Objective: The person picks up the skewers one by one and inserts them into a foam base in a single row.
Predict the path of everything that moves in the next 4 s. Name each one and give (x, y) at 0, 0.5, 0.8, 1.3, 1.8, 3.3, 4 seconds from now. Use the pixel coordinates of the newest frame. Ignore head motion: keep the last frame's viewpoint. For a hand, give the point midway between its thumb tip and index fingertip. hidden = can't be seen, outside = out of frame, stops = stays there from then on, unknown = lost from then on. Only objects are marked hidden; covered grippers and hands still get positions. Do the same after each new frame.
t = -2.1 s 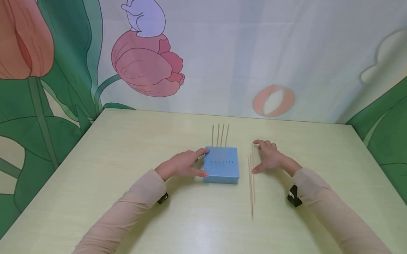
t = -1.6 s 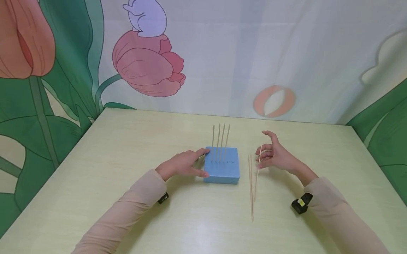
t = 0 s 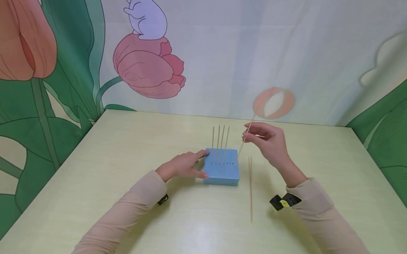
thin wooden skewer: (245, 137) (238, 135) (234, 138) (230, 144) stops
right hand: (241, 131) (233, 135) (230, 136) (225, 143) (231, 143) (247, 164) (249, 159)

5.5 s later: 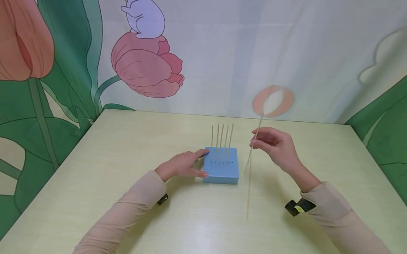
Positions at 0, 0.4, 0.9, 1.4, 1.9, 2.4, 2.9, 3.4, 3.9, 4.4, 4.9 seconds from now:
thin wooden skewer: (254, 143) (248, 136) (238, 135) (236, 137) (234, 143) stops
thin wooden skewer: (249, 188) (249, 188) (249, 188) (249, 188) (249, 188) (249, 188) (249, 188) (249, 188) (250, 185) (254, 163) (250, 136)
right hand: (248, 138) (243, 133) (233, 134) (232, 135) (228, 142) (236, 145) (245, 155) (246, 162) (246, 157) (252, 139) (247, 129)

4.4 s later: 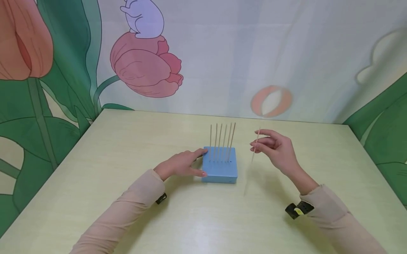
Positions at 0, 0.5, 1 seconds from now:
thin wooden skewer: (252, 162) (247, 135) (241, 135)
right hand: (250, 138) (245, 128) (238, 129)

